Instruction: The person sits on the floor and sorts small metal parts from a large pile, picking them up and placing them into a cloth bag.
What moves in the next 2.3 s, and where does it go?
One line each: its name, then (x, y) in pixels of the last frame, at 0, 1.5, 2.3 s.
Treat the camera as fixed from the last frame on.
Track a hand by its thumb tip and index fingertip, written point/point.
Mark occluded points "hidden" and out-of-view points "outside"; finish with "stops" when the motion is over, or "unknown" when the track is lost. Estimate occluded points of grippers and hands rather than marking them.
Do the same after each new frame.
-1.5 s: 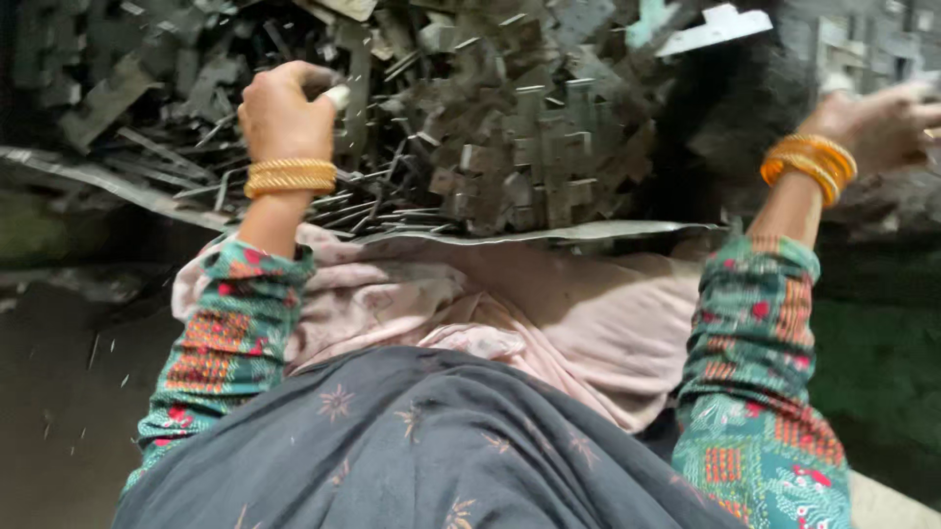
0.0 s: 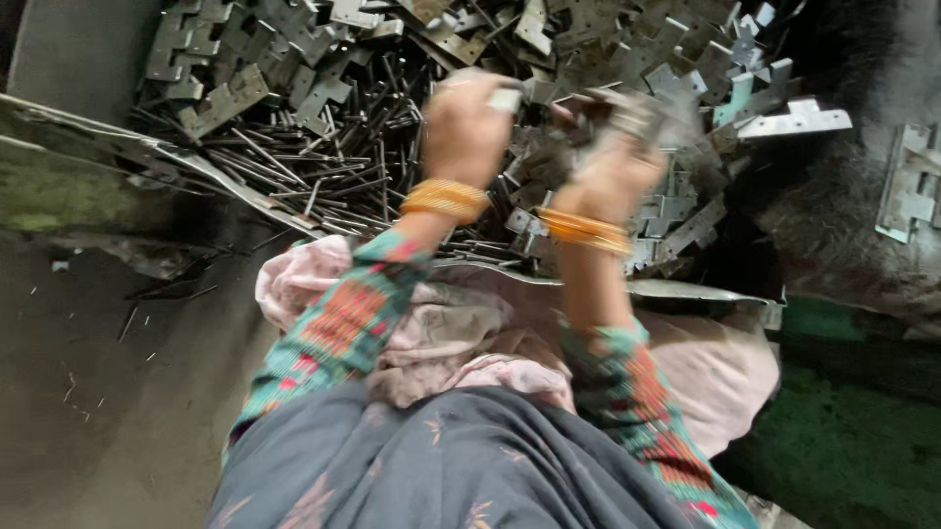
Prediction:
metal hinge leaf: (625, 118) (489, 245) (568, 230)
left hand: (500, 95)/(500, 84) (333, 122)/(338, 116) (501, 255)/(493, 238)
right hand: (623, 113)/(593, 109) (519, 261)/(519, 244) (561, 231)/(544, 218)

